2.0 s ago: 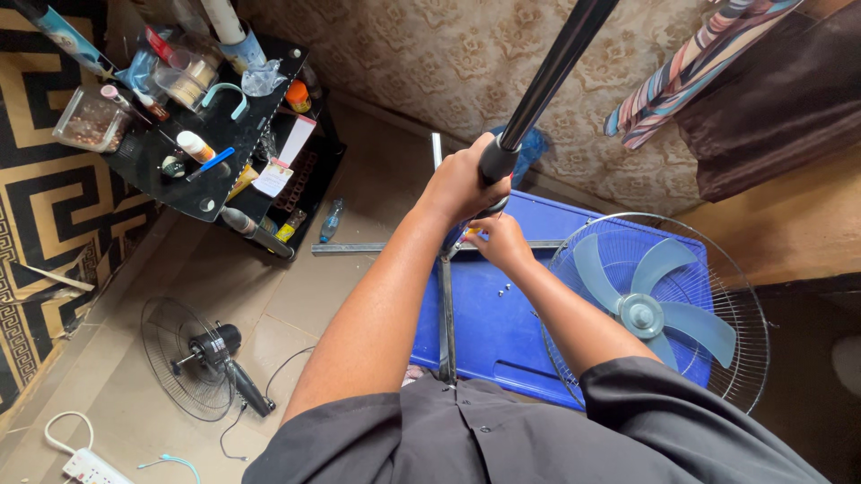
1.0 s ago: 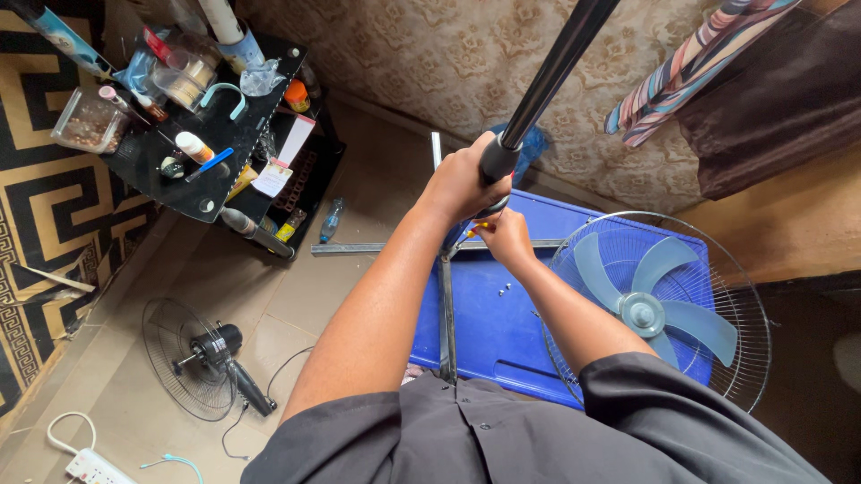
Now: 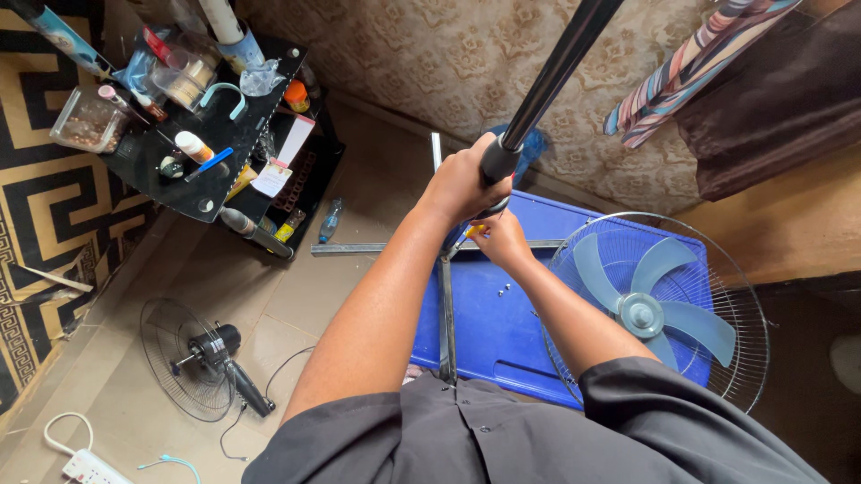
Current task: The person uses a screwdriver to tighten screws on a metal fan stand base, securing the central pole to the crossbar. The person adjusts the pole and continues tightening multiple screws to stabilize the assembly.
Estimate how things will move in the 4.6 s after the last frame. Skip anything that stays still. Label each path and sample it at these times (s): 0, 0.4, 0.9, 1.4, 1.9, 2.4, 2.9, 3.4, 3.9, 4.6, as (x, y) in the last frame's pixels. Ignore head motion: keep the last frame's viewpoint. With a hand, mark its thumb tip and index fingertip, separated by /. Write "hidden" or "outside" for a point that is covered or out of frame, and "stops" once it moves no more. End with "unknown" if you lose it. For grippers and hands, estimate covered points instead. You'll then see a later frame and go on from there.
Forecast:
yellow-handled screwdriver: (474, 231) (474, 228) (475, 226) (476, 229) (470, 240) (476, 231) (478, 233) (474, 322) (484, 301) (477, 233)
right hand: (475, 236)/(472, 222) (480, 228)/(475, 217) (475, 230)/(474, 221) (482, 231)/(482, 216) (479, 239)/(473, 232) (471, 231)/(476, 222) (487, 233)/(485, 219) (469, 290)/(480, 288) (487, 308)/(500, 310) (485, 229)/(484, 219)

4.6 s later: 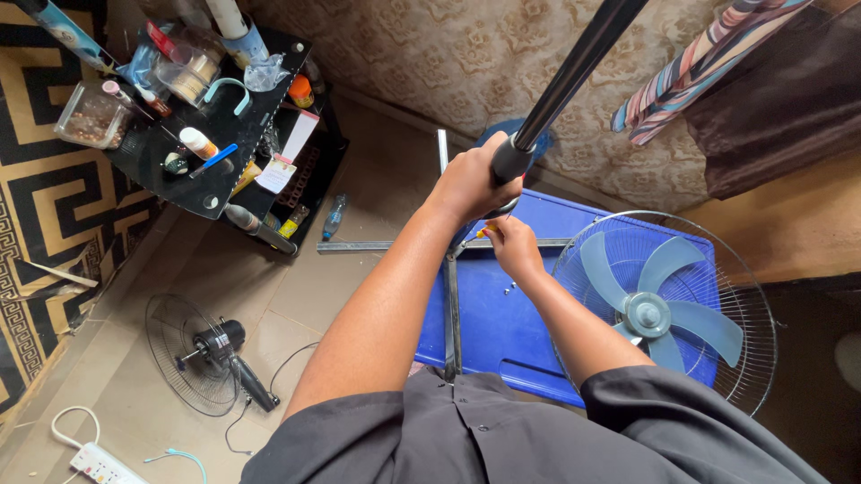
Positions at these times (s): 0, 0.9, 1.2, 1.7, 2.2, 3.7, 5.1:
yellow-handled screwdriver: (482, 234) (481, 233) (482, 233) (480, 234) (480, 234) (509, 229) (578, 164)
left hand: (521, 176)/(503, 158) (522, 177)/(505, 158) (521, 178)/(505, 159) (520, 177)/(504, 158) (520, 179)/(503, 161) (521, 180)/(507, 157) (520, 194)/(511, 165)
right hand: (489, 230)/(488, 220) (485, 231)/(484, 221) (486, 231)/(484, 222) (486, 234)/(484, 224) (486, 233)/(483, 224) (521, 219)/(519, 218) (517, 180)/(531, 133)

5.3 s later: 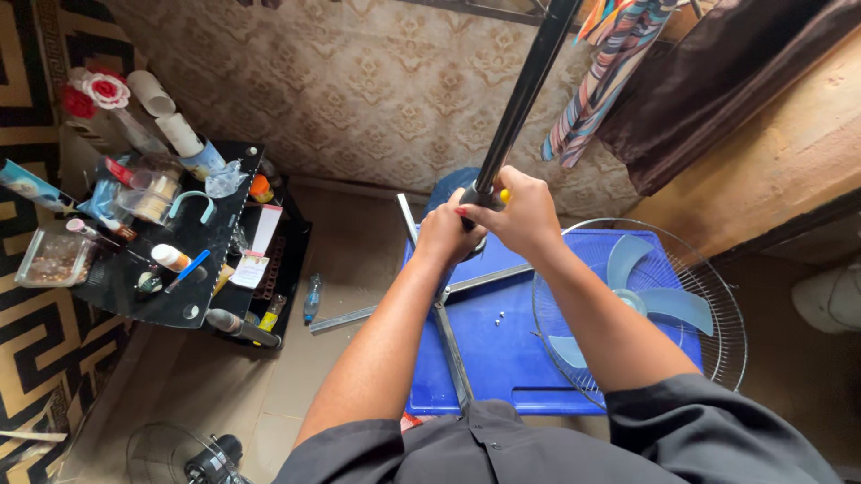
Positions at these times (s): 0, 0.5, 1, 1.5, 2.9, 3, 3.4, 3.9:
yellow-handled screwdriver: (504, 198) (501, 195) (512, 192) (535, 179) (578, 73) (594, 71) (623, 55) (651, 256)
black plastic locking collar: (476, 204) (480, 196) (482, 197) (493, 172) (560, 30) (573, 32) outside (637, 241)
right hand: (469, 214)/(487, 191) (463, 218)/(478, 182) (474, 211)/(481, 182) (503, 184)/(484, 144) (518, 47)/(531, 53) (531, 46)/(539, 47) outside (623, 245)/(628, 236)

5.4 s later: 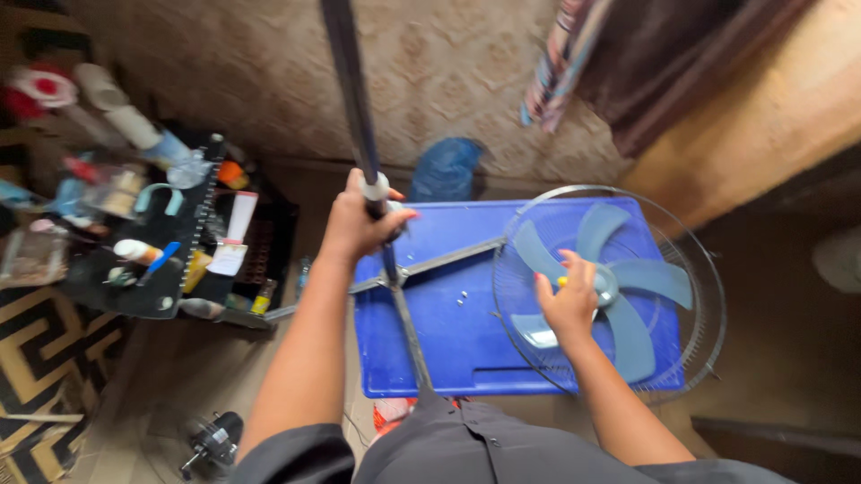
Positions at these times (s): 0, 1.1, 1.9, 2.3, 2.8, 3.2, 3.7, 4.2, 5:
yellow-handled screwdriver: (562, 282) (425, 209) (454, 145) (598, 288) (632, 364) (617, 385) (521, 354) (487, 325) (426, 269)
fan stand pole with metal cross base: (377, 204) (362, 184) (390, 203) (420, 217) stops
round black and silver base cover: (390, 225) (374, 145) outside (561, 240) (610, 321) (599, 348) stops
left hand: (414, 214)/(387, 190) (322, 139)/(302, 51) (395, 221)/(378, 191) (375, 244)/(367, 221) (379, 284)/(350, 261) (385, 305)/(363, 282) (369, 318)/(348, 304) (351, 328)/(344, 315) (366, 324)/(362, 314)
right hand: (537, 279)/(561, 253) (388, 183)/(394, 198) (465, 37)/(436, 26) (573, 264)/(564, 265) (599, 341)/(601, 346) (589, 368)/(587, 368) (516, 363)/(511, 349) (501, 305)/(489, 313) (427, 273)/(421, 266)

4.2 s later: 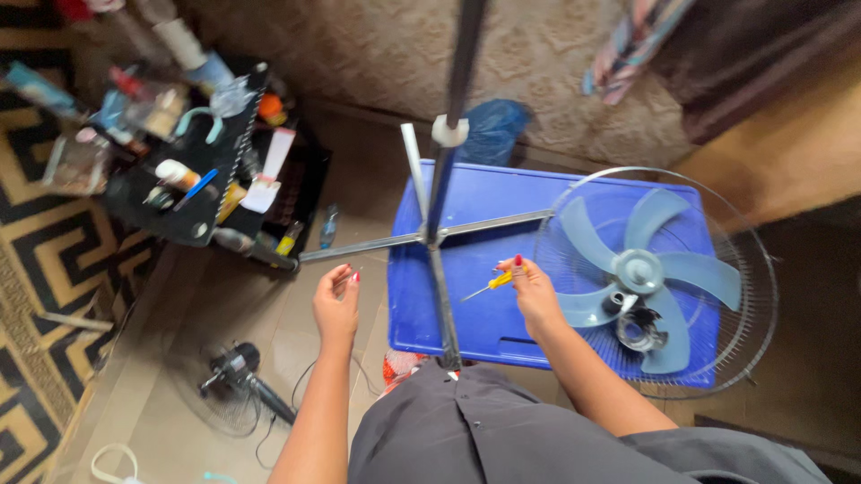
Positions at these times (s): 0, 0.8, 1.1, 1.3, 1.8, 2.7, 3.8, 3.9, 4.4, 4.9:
yellow-handled screwdriver: (498, 281) (433, 222) (430, 223) (430, 223) (428, 221) (424, 224) (429, 221) (428, 222) (424, 225) (434, 220)
left hand: (353, 281)/(345, 267) (370, 277)/(364, 267) (375, 285)/(370, 275) (368, 295)/(363, 286) (364, 293)/(361, 284) (363, 295)/(360, 287) (358, 297)/(356, 290) stops
right hand: (515, 261)/(500, 269) (435, 226)/(429, 218) (434, 227)/(425, 219) (433, 226)/(426, 217) (426, 226)/(426, 209) (434, 226)/(422, 215) (433, 215)/(436, 208) (436, 220)/(431, 213) (426, 220)/(434, 224) (435, 222)/(433, 214)

